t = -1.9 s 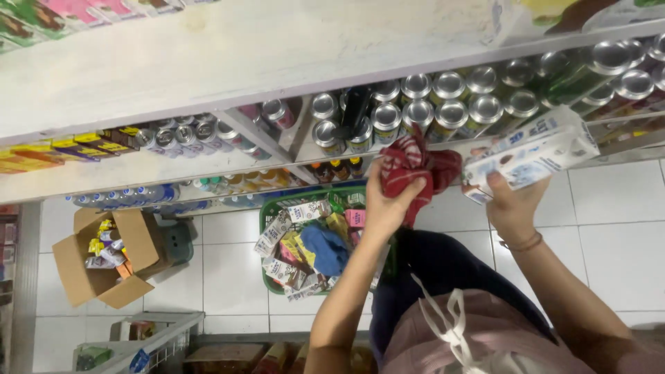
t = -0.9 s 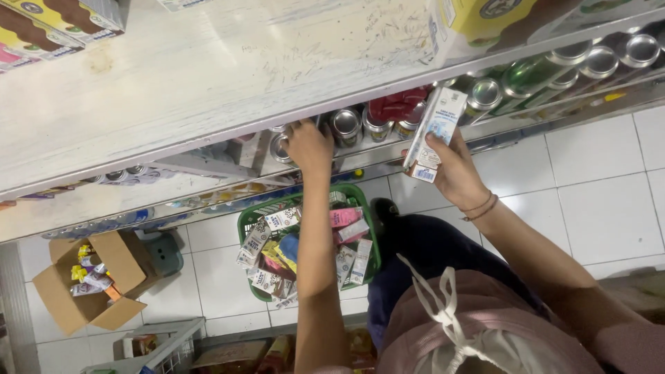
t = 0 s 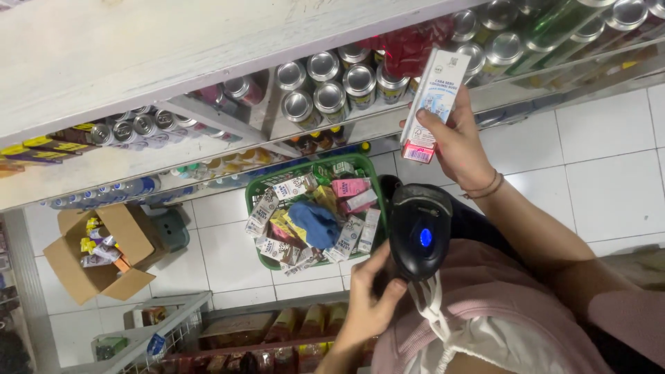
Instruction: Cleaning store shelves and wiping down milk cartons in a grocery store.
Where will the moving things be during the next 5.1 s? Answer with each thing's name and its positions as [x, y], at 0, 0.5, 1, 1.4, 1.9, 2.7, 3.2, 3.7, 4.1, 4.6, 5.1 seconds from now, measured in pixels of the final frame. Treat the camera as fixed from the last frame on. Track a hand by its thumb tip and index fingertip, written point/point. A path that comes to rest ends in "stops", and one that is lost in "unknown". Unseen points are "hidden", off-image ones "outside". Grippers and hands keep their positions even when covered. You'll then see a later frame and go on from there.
blue cloth: [314, 223] [314, 223] [314, 223] [314, 223] [314, 223] [314, 223] [314, 223] [314, 223] [316, 218] [300, 240] [256, 259]
black barcode scanner: [419, 231] [396, 213] [339, 66] [344, 63] [338, 65] stops
white and brown Ultra Milk carton: [434, 105] [440, 106] [451, 130] [415, 145] [398, 132] outside hidden hidden hidden hidden hidden
white and brown Ultra Milk carton: [294, 187] [294, 187] [294, 187] [294, 187] [294, 187] [294, 187] [294, 187] [294, 187] [294, 187] [292, 183] [309, 207]
left hand: [403, 280]/[392, 239] [382, 254]/[374, 218] [345, 89]/[317, 55] [348, 89]/[322, 60] [356, 165]/[339, 132] outside unknown
right hand: [422, 114]/[435, 81] [428, 115]/[441, 85] [472, 122]/[438, 115] [432, 146]/[410, 129] [399, 165]/[413, 82] outside unknown

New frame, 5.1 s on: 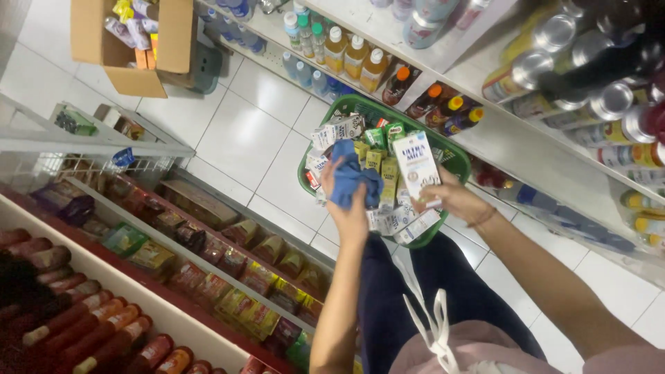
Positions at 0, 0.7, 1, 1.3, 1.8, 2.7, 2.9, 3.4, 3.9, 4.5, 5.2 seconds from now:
blue cloth: [353, 177] [586, 254] [656, 308] outside [646, 192] [578, 247] [612, 213] outside [554, 245] [654, 272] [428, 186]
white and brown Ultra Milk carton: [418, 169] [535, 171] [601, 187] [610, 195] [628, 210] outside outside [557, 246] outside [630, 188] outside
left hand: [359, 185]/[347, 167] [623, 292]/[647, 259] outside [664, 271]/outside [607, 239]/[589, 166] [562, 226]/[554, 189] [568, 238]/[551, 168] [648, 239]/outside [524, 256]/[532, 222] [569, 285]/[606, 250] [447, 191]/[439, 155]
right hand: [421, 191]/[416, 163] [564, 208]/[557, 165] [661, 191]/[608, 159] [592, 214]/[580, 176] [660, 222]/[646, 167] [611, 226]/outside outside [586, 199]/[561, 172] outside [661, 190]/[605, 164] outside

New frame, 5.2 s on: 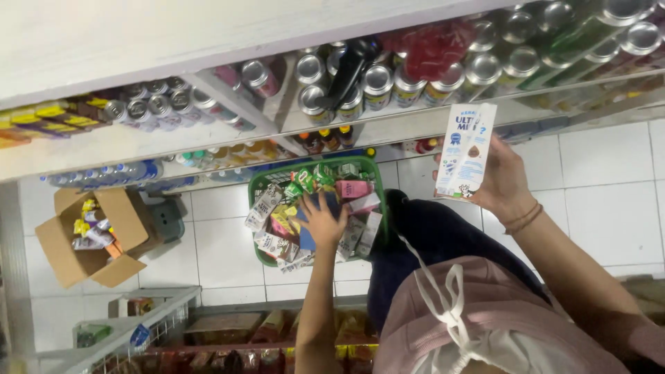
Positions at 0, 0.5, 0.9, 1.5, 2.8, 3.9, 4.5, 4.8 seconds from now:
red striped cloth: [431, 47] [447, 58] [524, 119] [443, 197] [371, 187] [432, 68] [413, 65] [413, 65]
black barcode scanner: [349, 70] [349, 70] [349, 70] [349, 70] [349, 70] [349, 70] [350, 81] [336, 85]
white and brown Ultra Milk carton: [465, 152] [498, 166] [491, 193] [468, 147] [425, 200] [496, 126] [490, 131] [498, 132]
left hand: [347, 206]/[320, 186] [440, 76]/[431, 34] [511, 162]/[492, 115] [454, 238]/[435, 202] [396, 186]/[379, 169] [439, 105]/[410, 64] [372, 92]/[341, 64] [343, 99]/[313, 74]
right hand: [491, 130]/[446, 133] [528, 142]/[484, 136] [492, 151]/[469, 140] [500, 148]/[454, 127] [441, 189]/[390, 166] [540, 108]/[476, 108] [514, 126]/[469, 103] [513, 140]/[472, 96]

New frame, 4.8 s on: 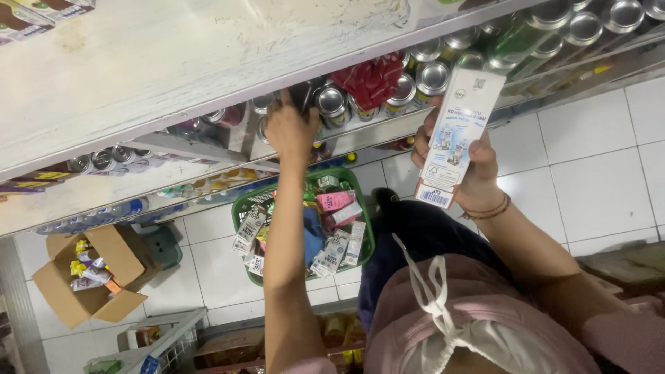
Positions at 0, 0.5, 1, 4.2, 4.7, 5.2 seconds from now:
blue cloth: [313, 235] [313, 235] [313, 235] [313, 235] [313, 235] [284, 241]
black barcode scanner: [302, 99] [379, 262] [363, 245] [318, 79] stops
white and brown Ultra Milk carton: [459, 137] [460, 114] [451, 111] hidden hidden hidden
white and brown Ultra Milk carton: [249, 230] [249, 230] [249, 230] [249, 230] [249, 230] [236, 218]
left hand: [314, 109]/[280, 88] [363, 296]/[372, 273] [354, 282]/[357, 253] [164, 205]/[150, 203] [244, 238]/[232, 238] [243, 224]/[231, 230]
right hand: [472, 146]/[433, 102] [463, 138]/[436, 84] [451, 139]/[425, 94] [326, 80]/[334, 68] [261, 221]/[249, 209] [272, 228]/[261, 217]

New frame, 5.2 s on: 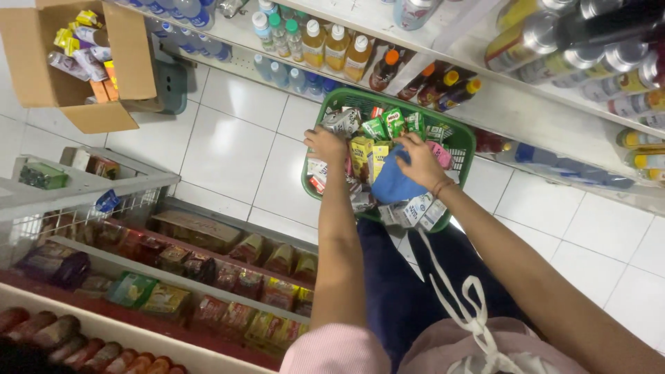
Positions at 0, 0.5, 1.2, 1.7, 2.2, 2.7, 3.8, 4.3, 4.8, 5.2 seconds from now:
blue cloth: [396, 179] [409, 173] [471, 182] [471, 182] [471, 182] [471, 182] [471, 182] [471, 182] [471, 182] [404, 202]
black barcode scanner: [608, 26] [608, 26] [607, 11] [626, 118] [608, 225] [559, 22] [551, 15] [551, 15] [551, 15] hidden
white and brown Ultra Milk carton: [340, 123] [366, 138] [581, 163] [637, 158] [636, 137] [618, 157] outside outside hidden hidden
left hand: [338, 134]/[321, 131] [384, 142]/[369, 119] [589, 47]/outside [656, 162]/[635, 129] [631, 264]/[622, 235] [573, 39]/outside outside outside [565, 21]/outside [325, 192]/[315, 195]
right hand: [398, 159]/[394, 139] [425, 162]/[428, 131] outside/[613, 141] outside outside outside outside unknown

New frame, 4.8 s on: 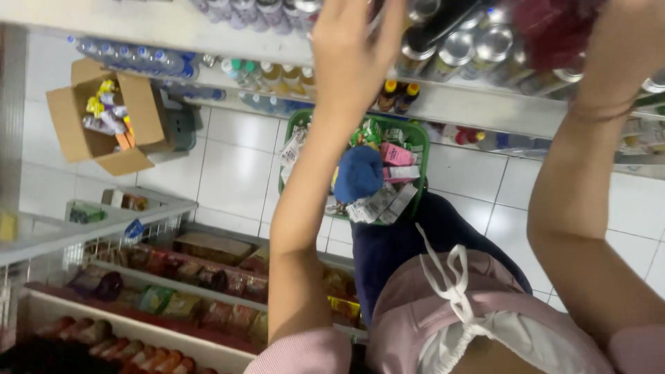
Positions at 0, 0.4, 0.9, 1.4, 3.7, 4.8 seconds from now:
blue cloth: [359, 173] [346, 194] [366, 173] [366, 173] [366, 173] [294, 185]
white and brown Ultra Milk carton: [296, 184] [296, 184] [296, 192] [305, 171] hidden hidden
left hand: [358, 26]/[345, 11] [292, 193]/[285, 196] [314, 193]/[309, 198] [325, 201]/[302, 173] [426, 76]/[415, 51] [282, 200]/[282, 185]
right hand: [610, 2]/[612, 6] [328, 180]/[324, 165] [323, 188]/[325, 177] [340, 189]/[334, 167] [526, 80]/[593, 66] [377, 217]/[364, 204]

